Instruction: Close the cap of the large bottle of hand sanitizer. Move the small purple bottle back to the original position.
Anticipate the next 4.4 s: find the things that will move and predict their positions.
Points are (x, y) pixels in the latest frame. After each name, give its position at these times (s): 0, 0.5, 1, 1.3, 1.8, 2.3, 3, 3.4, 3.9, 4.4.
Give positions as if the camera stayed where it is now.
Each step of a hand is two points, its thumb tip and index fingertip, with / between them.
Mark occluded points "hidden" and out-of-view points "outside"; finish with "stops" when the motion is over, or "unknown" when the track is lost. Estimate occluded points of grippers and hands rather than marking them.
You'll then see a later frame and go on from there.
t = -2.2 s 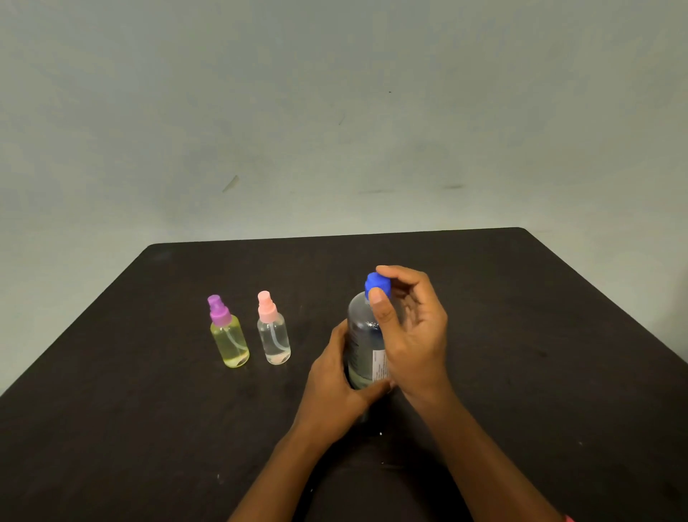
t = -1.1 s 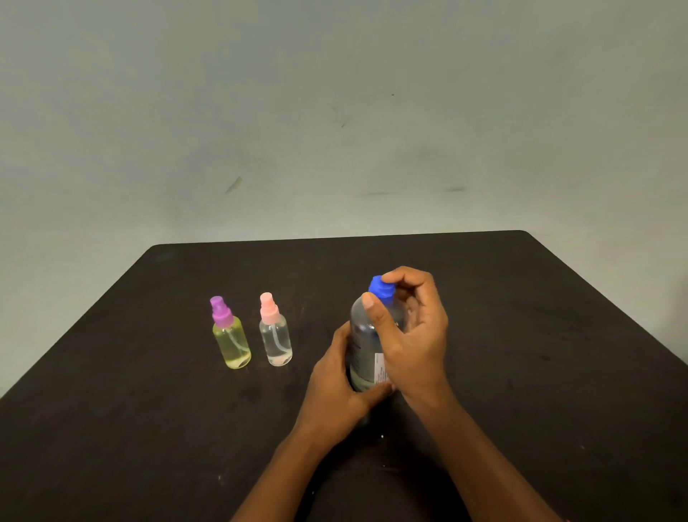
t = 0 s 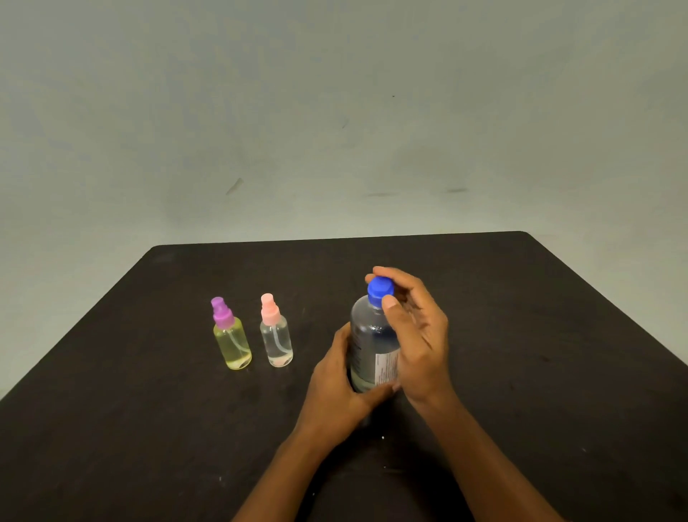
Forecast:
large clear hand sanitizer bottle: (375, 342) (375, 342) (376, 341) (378, 340) (384, 328) (464, 303) stops
blue bottle cap: (381, 290) (381, 289) (382, 288) (382, 290) (390, 279) (476, 253) stops
small pink-capped spray bottle: (275, 333) (275, 333) (275, 333) (275, 333) (275, 333) (275, 333) (275, 333) (343, 331) (376, 323) (401, 315)
left hand: (402, 382)/(371, 325) (397, 384)/(371, 328) (396, 382)/(370, 326) (401, 384)/(371, 324) (403, 388)/(352, 310) (327, 339)/(294, 310) (307, 339)/(259, 311) (346, 343)/(337, 314) (368, 364)/(368, 322) (278, 331)/(225, 303)
right hand: (390, 294)/(382, 266) (363, 299)/(392, 278) (367, 301)/(386, 276) (347, 347)/(388, 257) (361, 344)/(378, 298) (435, 295)/(477, 273) (359, 323)/(381, 284) (337, 353)/(340, 306) (367, 337)/(377, 306) (381, 315)/(414, 282)

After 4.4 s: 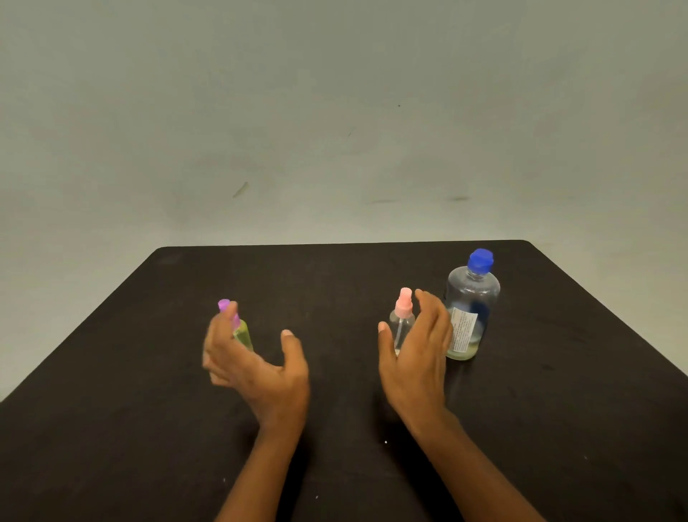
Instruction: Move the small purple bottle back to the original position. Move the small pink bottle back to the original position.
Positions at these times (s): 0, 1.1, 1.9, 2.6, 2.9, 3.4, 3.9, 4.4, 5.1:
small purple-capped spray bottle: (238, 334) (317, 308) (310, 248) (309, 227) stops
left hand: (284, 334)/(233, 306) (316, 319)/(314, 291) (302, 269)/(306, 249) (300, 255)/(310, 237) (301, 254)/(310, 238) (299, 258)/(304, 241) (301, 299)/(296, 276) (332, 349)/(326, 319) (369, 351)/(354, 309)
right hand: (386, 320)/(418, 289) (314, 322)/(313, 315) (309, 261)/(311, 258) (314, 242)/(316, 240) (315, 243)/(317, 243) (318, 246)/(323, 236) (323, 290)/(327, 273) (348, 346)/(344, 328) (390, 341)/(419, 314)

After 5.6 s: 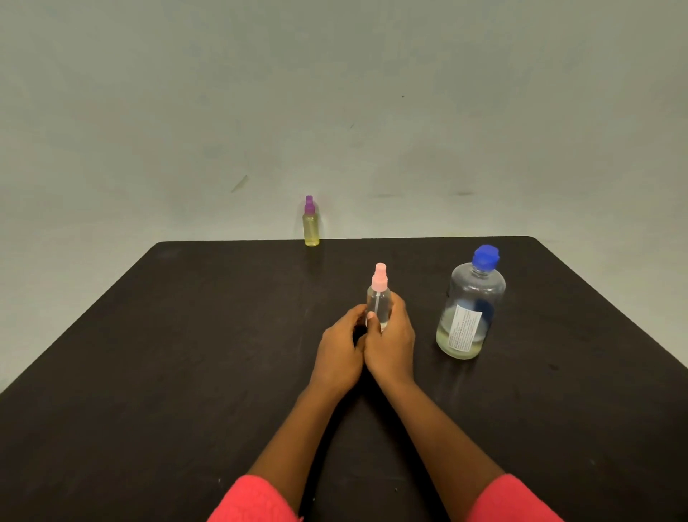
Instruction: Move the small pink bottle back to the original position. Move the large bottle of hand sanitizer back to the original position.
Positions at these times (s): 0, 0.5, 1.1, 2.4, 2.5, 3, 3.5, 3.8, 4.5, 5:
large clear hand sanitizer bottle: (471, 307) (471, 307) (471, 307) (471, 307) (471, 307) (471, 307) (471, 307) (471, 307) (422, 265) (403, 234)
blue bottle cap: (486, 257) (486, 257) (486, 257) (486, 257) (486, 257) (486, 257) (486, 257) (486, 258) (429, 221) (407, 194)
small pink-capped spray bottle: (378, 299) (362, 263) (350, 234) (342, 223) stops
left hand: (370, 327)/(376, 304) (354, 290)/(353, 265) (343, 250)/(353, 238) (343, 244)/(332, 239) (344, 252)/(332, 245) (358, 301)/(346, 283) (412, 328)/(392, 301) (426, 326)/(412, 298) (403, 302)/(406, 278) (398, 260)/(393, 254)
right hand: (373, 314)/(383, 289) (358, 275)/(367, 257) (352, 245)/(356, 238) (351, 251)/(361, 237) (354, 258)/(362, 244) (386, 328)/(393, 302) (455, 359)/(504, 341) (440, 332)/(494, 308) (402, 288)/(437, 264) (395, 256)/(416, 240)

